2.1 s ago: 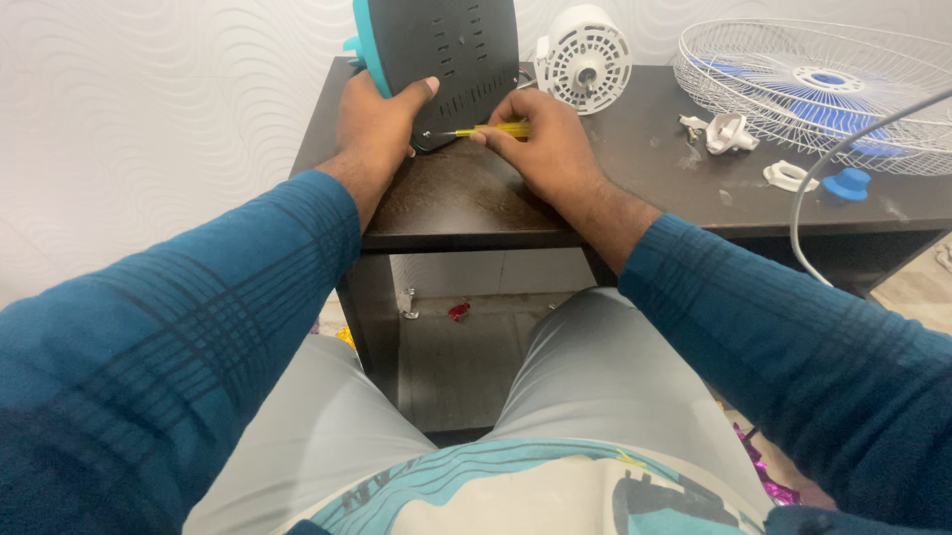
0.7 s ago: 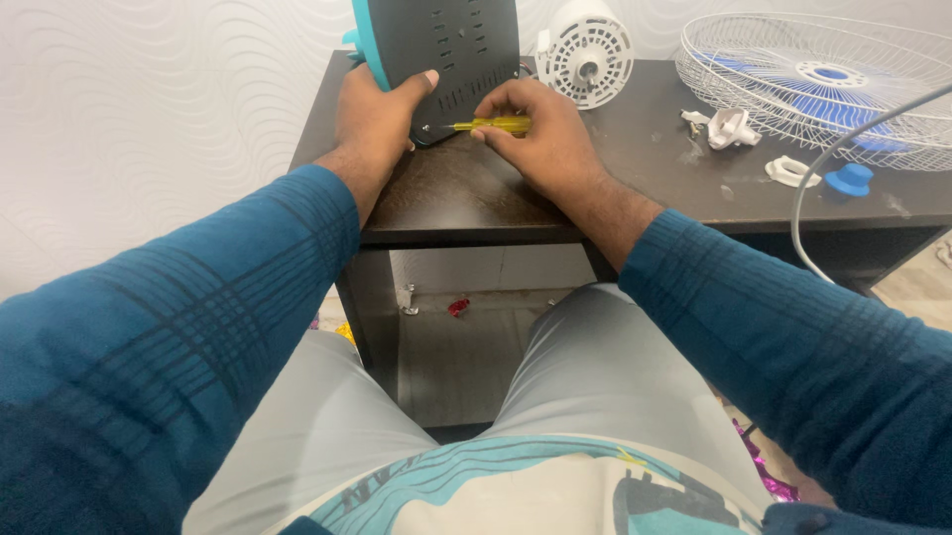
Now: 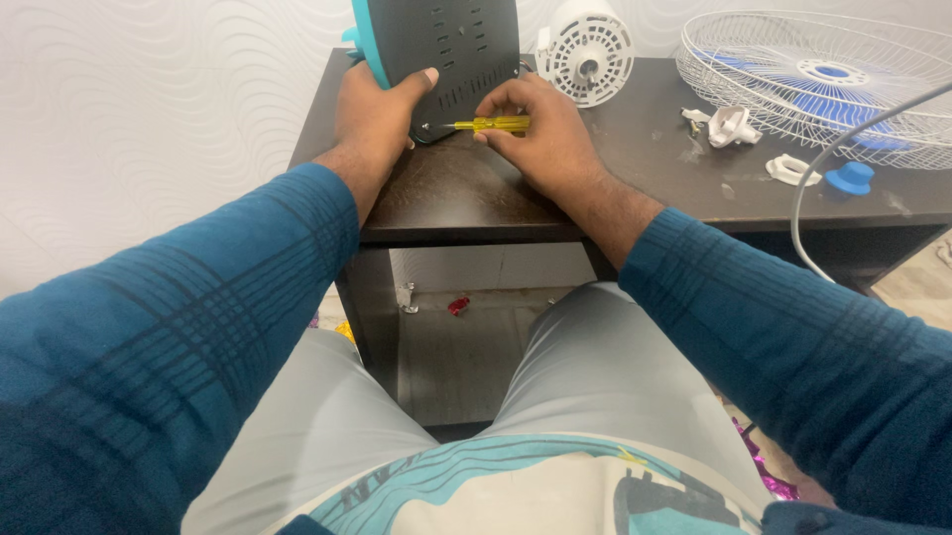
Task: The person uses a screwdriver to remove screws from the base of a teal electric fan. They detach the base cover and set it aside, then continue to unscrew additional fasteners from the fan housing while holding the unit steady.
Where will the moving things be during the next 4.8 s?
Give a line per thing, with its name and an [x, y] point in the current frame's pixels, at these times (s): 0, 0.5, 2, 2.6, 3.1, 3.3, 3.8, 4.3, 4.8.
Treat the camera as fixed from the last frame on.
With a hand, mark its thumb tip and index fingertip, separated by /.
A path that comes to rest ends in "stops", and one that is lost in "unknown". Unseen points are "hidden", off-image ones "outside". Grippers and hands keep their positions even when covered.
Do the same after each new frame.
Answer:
right hand: [480, 136]/[488, 119] [472, 140]/[491, 126] [469, 137]/[500, 136] [478, 138]/[500, 126] [476, 135]/[496, 125] [472, 136]/[496, 125] [473, 138]/[492, 120] [473, 131]/[492, 139] [471, 143]/[495, 131]

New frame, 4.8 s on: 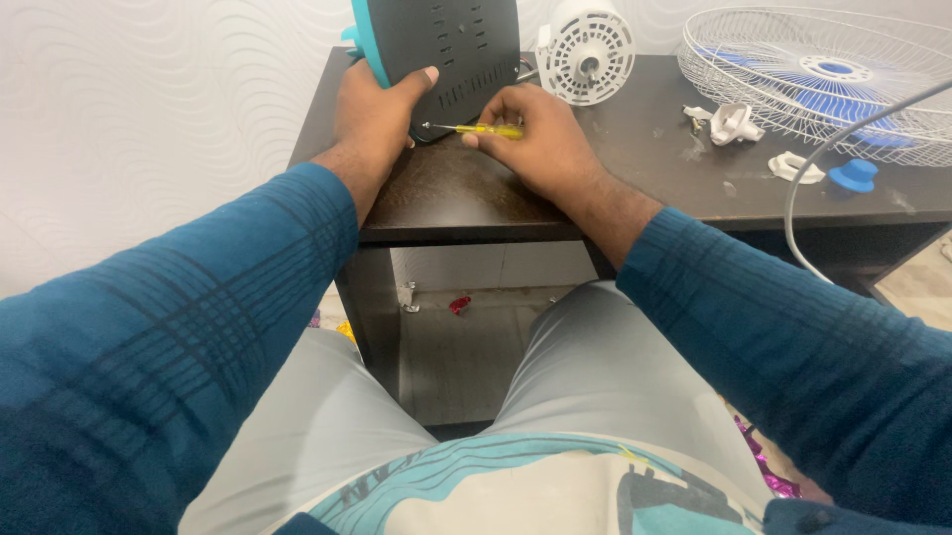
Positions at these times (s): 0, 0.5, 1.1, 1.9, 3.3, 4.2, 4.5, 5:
left hand: [431, 71]/[413, 74] [431, 70]/[416, 70] [431, 71]/[415, 73] [433, 70]/[414, 72] [433, 72]/[413, 71] [436, 91]/[413, 70] stops
right hand: [471, 142]/[495, 129] [477, 139]/[489, 122] [473, 147]/[487, 126] [462, 141]/[492, 134] [482, 124]/[499, 131] [485, 123]/[503, 134] [485, 124]/[504, 133] [479, 135]/[498, 124]

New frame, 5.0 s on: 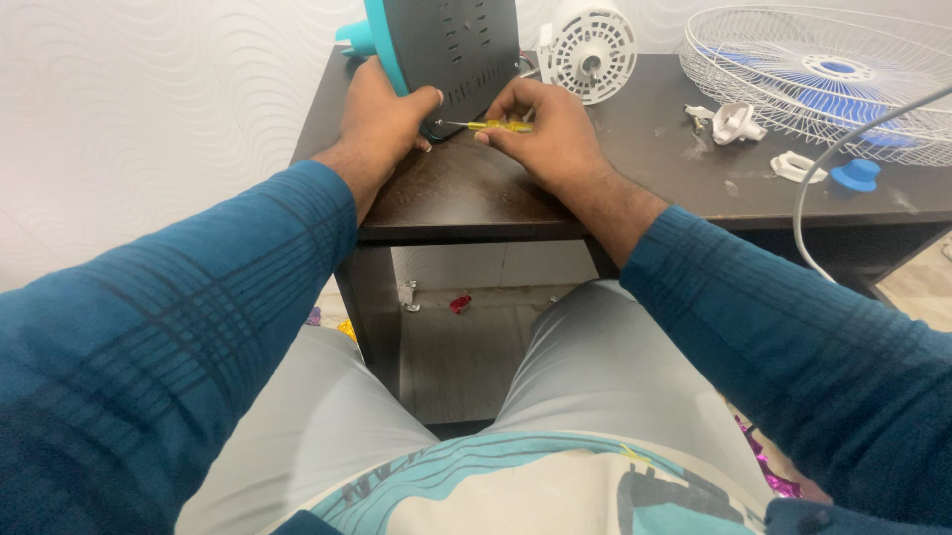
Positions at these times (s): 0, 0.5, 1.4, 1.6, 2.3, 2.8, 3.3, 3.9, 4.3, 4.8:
small silver screw: [439, 122] [436, 122] [436, 121] [436, 121] [437, 117] [437, 119] [440, 121] [443, 121] [445, 120] [467, 123]
left hand: [438, 91]/[412, 72] [433, 92]/[408, 71] [436, 87]/[407, 72] [434, 90]/[405, 73] [431, 88]/[408, 70] [431, 89]/[411, 71] [432, 91]/[411, 70] [438, 90]/[415, 72] [438, 89]/[418, 71] [464, 91]/[441, 70]

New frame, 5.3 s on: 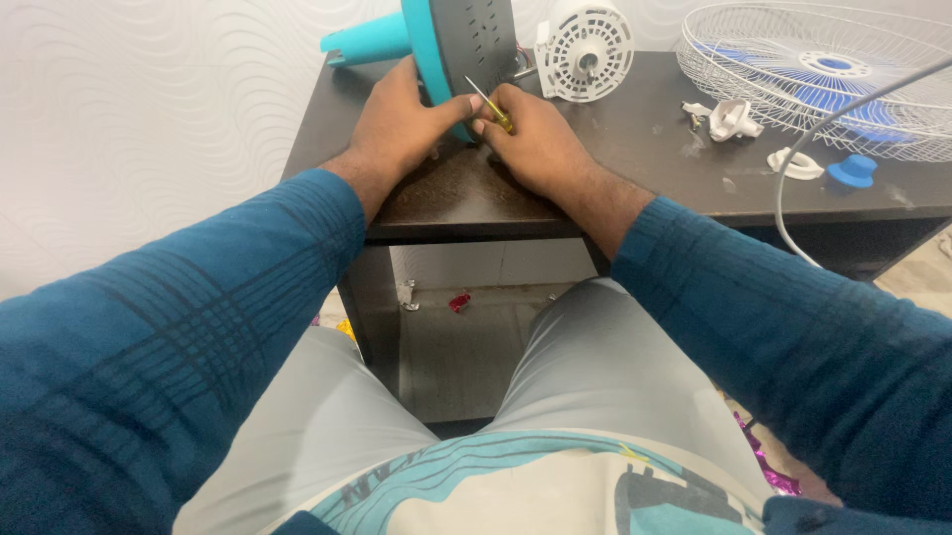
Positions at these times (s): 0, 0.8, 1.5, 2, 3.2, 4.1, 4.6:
yellow screwdriver: [494, 108] [495, 109] [498, 110] [501, 112] [684, 105] [714, 117] [717, 118]
left hand: [478, 101]/[443, 73] [480, 104]/[445, 72] [477, 106]/[446, 77] [476, 102]/[441, 72] [458, 98]/[439, 76] [450, 97]/[436, 75] [446, 95]/[434, 74]
right hand: [475, 123]/[495, 123] [478, 123]/[491, 127] [479, 123]/[494, 130] [487, 129]/[499, 125] [671, 120]/[675, 120] [686, 142]/[701, 140] [697, 133]/[707, 137]

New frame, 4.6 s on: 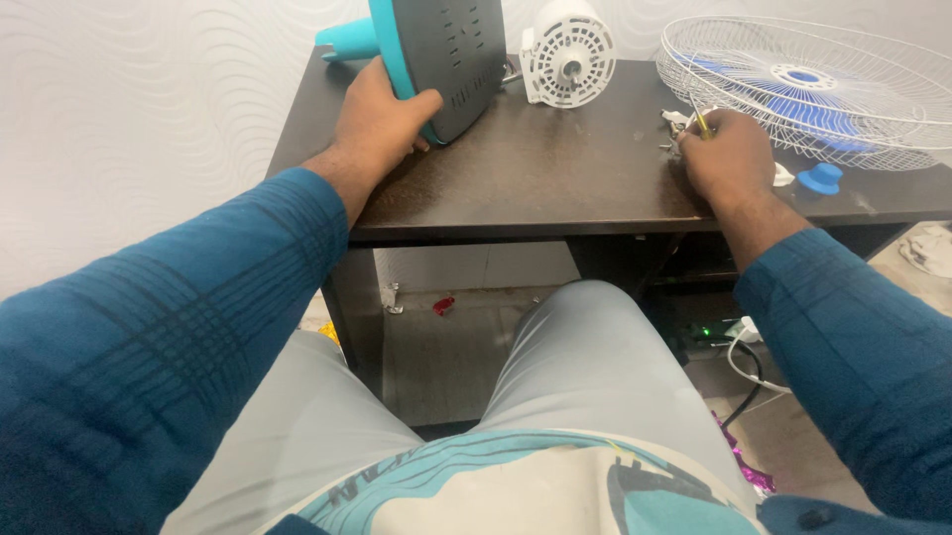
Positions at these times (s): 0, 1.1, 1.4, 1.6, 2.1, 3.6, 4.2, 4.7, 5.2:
teal fan base with black bottom cover: [437, 59] [432, 62] [427, 58] [419, 55] [411, 56] [421, 56] [433, 54] [413, 64] [428, 64]
yellow screwdriver: [701, 122] [688, 127] [689, 123] [693, 121] [698, 122] [513, 91] [490, 109] [498, 94] [499, 93]
small silver screw: hidden hidden hidden [491, 92] [489, 99] [488, 125] [448, 130] [429, 129] [410, 128]
left hand: [436, 94]/[424, 72] [414, 62]/[379, 55] [399, 45]/[374, 52] [372, 26]/[340, 38] [375, 36]/[336, 45] [378, 53]/[333, 41] [432, 89]/[418, 72] [389, 41]/[358, 18] [413, 73]/[393, 61]
right hand: [682, 136]/[692, 141] [667, 149]/[679, 144] [670, 145]/[681, 144] [674, 135]/[684, 137] [680, 132]/[691, 133] [504, 101]/[497, 111] [484, 120]/[487, 120] [488, 104]/[484, 87] [503, 113]/[502, 91]

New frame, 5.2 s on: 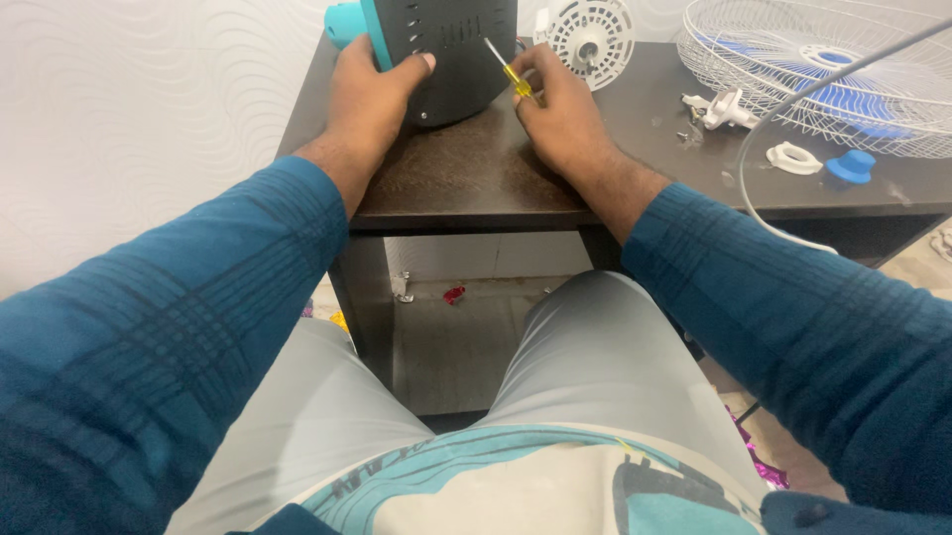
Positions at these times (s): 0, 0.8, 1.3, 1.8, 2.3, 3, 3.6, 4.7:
yellow screwdriver: [513, 77] [477, 117] [476, 117] [482, 115] stops
small silver screw: [422, 114] [432, 114] [432, 110] [434, 109] [436, 109] [442, 107] stops
left hand: [425, 58]/[405, 45] [424, 64]/[408, 55] [426, 61]/[405, 50] [428, 63]/[403, 54] [434, 62]/[418, 56] [442, 62]/[407, 46] stops
right hand: [518, 98]/[517, 75] [490, 123]/[494, 123] [490, 124]/[495, 127] [490, 122]/[494, 116] [488, 118]/[495, 108] [491, 110]/[504, 127] [491, 121]/[511, 109] [489, 110]/[516, 113]

